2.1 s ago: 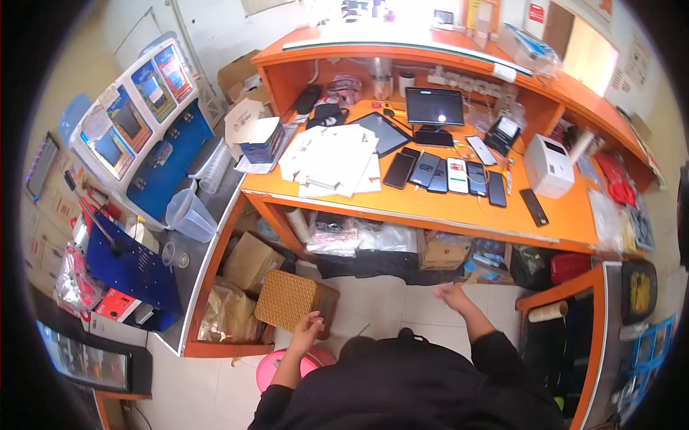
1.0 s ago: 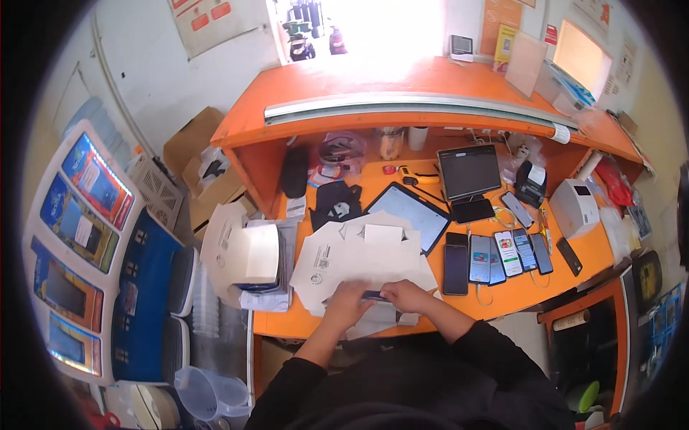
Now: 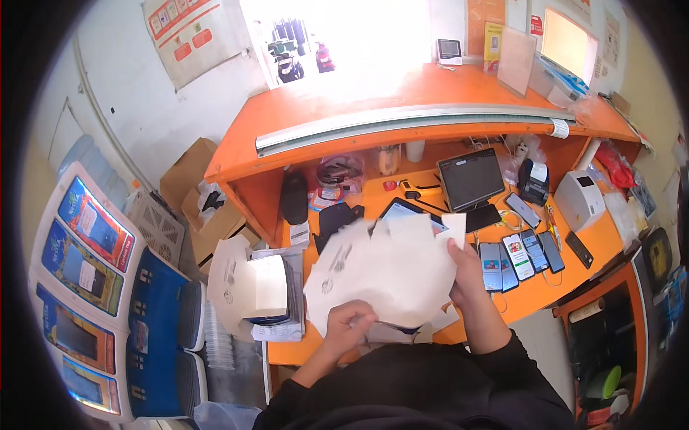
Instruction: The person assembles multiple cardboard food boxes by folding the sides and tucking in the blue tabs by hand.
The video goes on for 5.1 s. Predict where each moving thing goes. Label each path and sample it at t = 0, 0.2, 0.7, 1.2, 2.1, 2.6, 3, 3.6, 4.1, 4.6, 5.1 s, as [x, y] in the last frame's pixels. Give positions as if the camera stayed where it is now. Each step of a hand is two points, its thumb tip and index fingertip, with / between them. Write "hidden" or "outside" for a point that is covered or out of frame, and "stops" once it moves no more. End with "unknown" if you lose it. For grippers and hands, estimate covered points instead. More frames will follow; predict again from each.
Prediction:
white cardboard food box with blue sides: [385, 274] [369, 276] [353, 272] [344, 272] [383, 284] [381, 295] [378, 282] [384, 316] [363, 281] [336, 285] [327, 276]
left hand: [365, 312]/[370, 309] [334, 280]/[352, 270] [373, 294]/[387, 291] [370, 295]/[381, 298] [374, 317]/[376, 314] [382, 321]/[383, 310] [378, 307]/[373, 284] [348, 317]/[346, 321] [320, 294]/[331, 289] [347, 350]/[295, 296] [357, 322]/[293, 293]
right hand: [443, 245]/[434, 233] [399, 317]/[386, 297] [388, 301]/[385, 280] [386, 319]/[382, 297] [411, 283]/[406, 264] [393, 317]/[394, 318] [400, 296]/[414, 278] [414, 322]/[420, 299] [420, 288]/[412, 244] [391, 309]/[384, 250] [325, 330]/[317, 307]

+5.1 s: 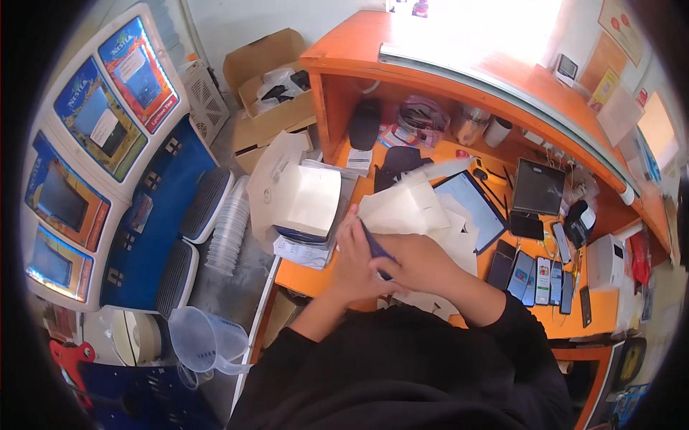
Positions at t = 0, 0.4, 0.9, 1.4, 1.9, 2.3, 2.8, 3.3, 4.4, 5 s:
white cardboard food box with blue sides: [401, 215] [313, 183] [291, 185] [302, 192] [308, 203] [282, 197] stops
white cardboard food box with blue sides: [431, 253] [431, 253] [431, 253] [431, 253] [431, 253] [431, 253] [433, 246] [482, 248] [490, 250] [512, 198]
left hand: [398, 275]/[353, 218] [316, 256]/[318, 247] [315, 259]/[311, 251] [318, 264]/[312, 258] [314, 266]/[310, 261] [303, 255]/[295, 254] [347, 264]/[342, 253] [418, 269]/[418, 268] [419, 213]/[433, 218] [448, 246]/[456, 247]
right hand: [373, 272]/[371, 243] [308, 240]/[302, 226] [288, 239]/[285, 231] [297, 241]/[299, 236] [292, 256]/[299, 252] [381, 294]/[371, 274] [415, 298]/[413, 293] [477, 276]/[470, 268] [479, 299]/[464, 251] [466, 265]/[474, 236]

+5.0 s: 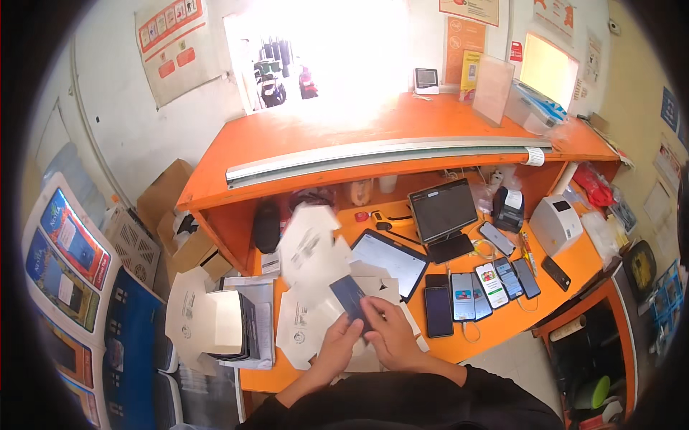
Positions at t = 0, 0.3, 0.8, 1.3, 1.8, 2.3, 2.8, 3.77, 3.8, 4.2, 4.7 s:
white cardboard food box with blue sides: [334, 277] [357, 307] [350, 332] [352, 337] [329, 316] [339, 335] [326, 327] [254, 290] [251, 289] [196, 324] [207, 320]
left hand: [351, 316]/[363, 312] [342, 341]/[346, 340] [373, 367]/[364, 350] [375, 385]/[374, 372] [375, 361]/[371, 336] [298, 343]/[299, 346] [320, 388]/[279, 326] [262, 350]/[233, 334] [247, 351]/[232, 336] [255, 365]/[252, 357] [253, 370]/[249, 365]
right hand: [371, 326]/[363, 301] [380, 306]/[374, 287] [369, 343]/[372, 337] [380, 353]/[383, 348] [361, 335]/[372, 313] [386, 342]/[380, 316] [379, 312]/[366, 312] [268, 339]/[269, 328] [265, 333]/[267, 324] [213, 369]/[212, 361] [226, 362]/[225, 357]

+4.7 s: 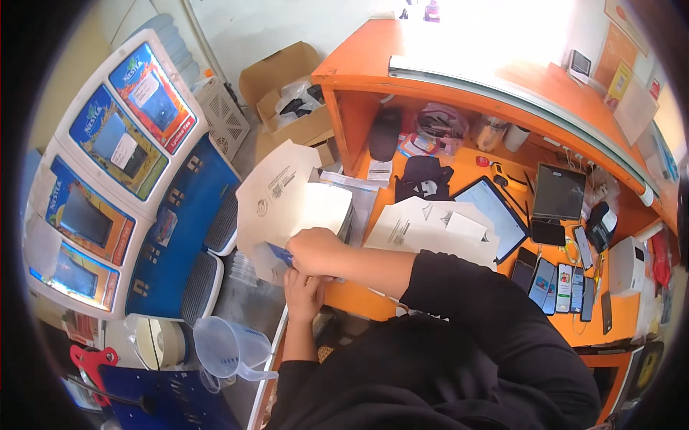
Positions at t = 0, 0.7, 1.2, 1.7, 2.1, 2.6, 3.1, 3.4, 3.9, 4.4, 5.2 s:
white cardboard food box with blue sides: [304, 213] [318, 218] [309, 218] stops
white cardboard food box with blue sides: [428, 239] [428, 239] [435, 256] [433, 251] [436, 252] [456, 252] [445, 254] [431, 238] [433, 239] [469, 275] [443, 274]
left hand: [323, 280]/[323, 273] [326, 277]/[326, 272] [418, 301]/[421, 280] [432, 273]/[431, 274] [441, 264]/[443, 264] [434, 287]/[436, 285] [429, 241]/[438, 236] [453, 264]/[462, 265] [451, 279]/[458, 261] [434, 297]/[439, 294] [387, 234]/[382, 217]
right hand: [300, 264]/[300, 257] [309, 271]/[304, 249] [434, 318]/[433, 301] [472, 285]/[466, 276] [480, 270]/[492, 264] [509, 252]/[527, 235] [462, 346]/[455, 296] [465, 284]/[474, 255] [466, 289]/[483, 248] [485, 276]/[483, 264] [475, 305]/[484, 267]

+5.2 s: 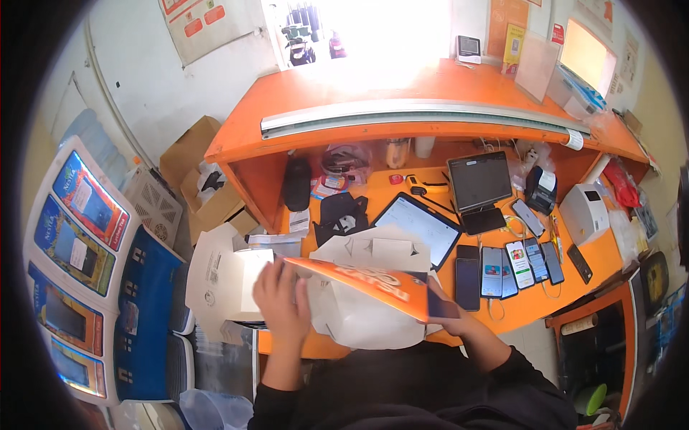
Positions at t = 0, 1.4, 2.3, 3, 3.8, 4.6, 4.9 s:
white cardboard food box with blue sides: [368, 301] [374, 318] [323, 276] [215, 284] [247, 279] [238, 282] [238, 282]
left hand: [302, 281]/[292, 267] [324, 312]/[328, 318] [334, 345]/[261, 299] [278, 329]/[267, 323] [280, 335]/[270, 326] [306, 353]/[297, 341] [310, 350]/[302, 339]
right hand: [412, 319]/[412, 281] [400, 322]/[407, 305] [367, 302]/[375, 241] [233, 338]/[229, 330] [248, 329]/[252, 320] [391, 305]/[384, 302] [389, 309]/[382, 306]

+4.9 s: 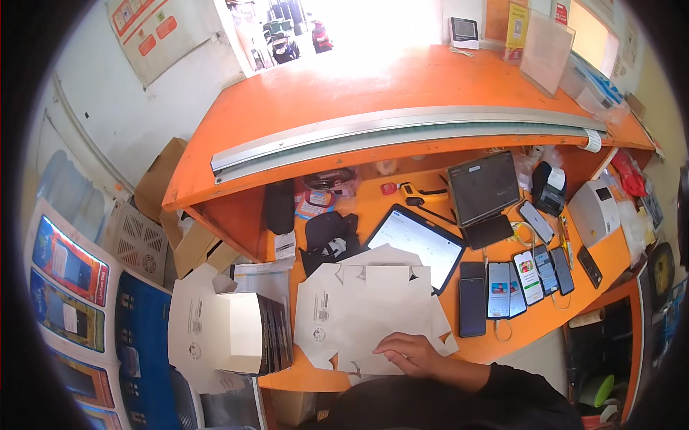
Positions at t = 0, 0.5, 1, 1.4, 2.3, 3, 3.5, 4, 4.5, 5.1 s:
white cardboard food box with blue sides: [371, 317] [371, 317] [372, 318] [365, 314] [361, 325] [353, 345] [357, 307] [369, 346] [359, 339] [364, 349]
left hand: [310, 384]/[301, 373] [313, 387]/[306, 379] [344, 383]/[340, 376] [367, 335]/[366, 330] [356, 343]/[357, 342] [340, 333]/[355, 323] [355, 340]/[368, 332] [390, 381]/[388, 372] [388, 372]/[385, 351] [315, 342]/[314, 345]
right hand: [386, 353]/[378, 351] [380, 363]/[371, 350] [386, 361]/[380, 349] [394, 343]/[394, 339] [388, 355]/[389, 339] [386, 400]/[375, 376] [398, 353]/[396, 321] [392, 376]/[390, 373] [383, 357]/[394, 309] [408, 353]/[413, 313]

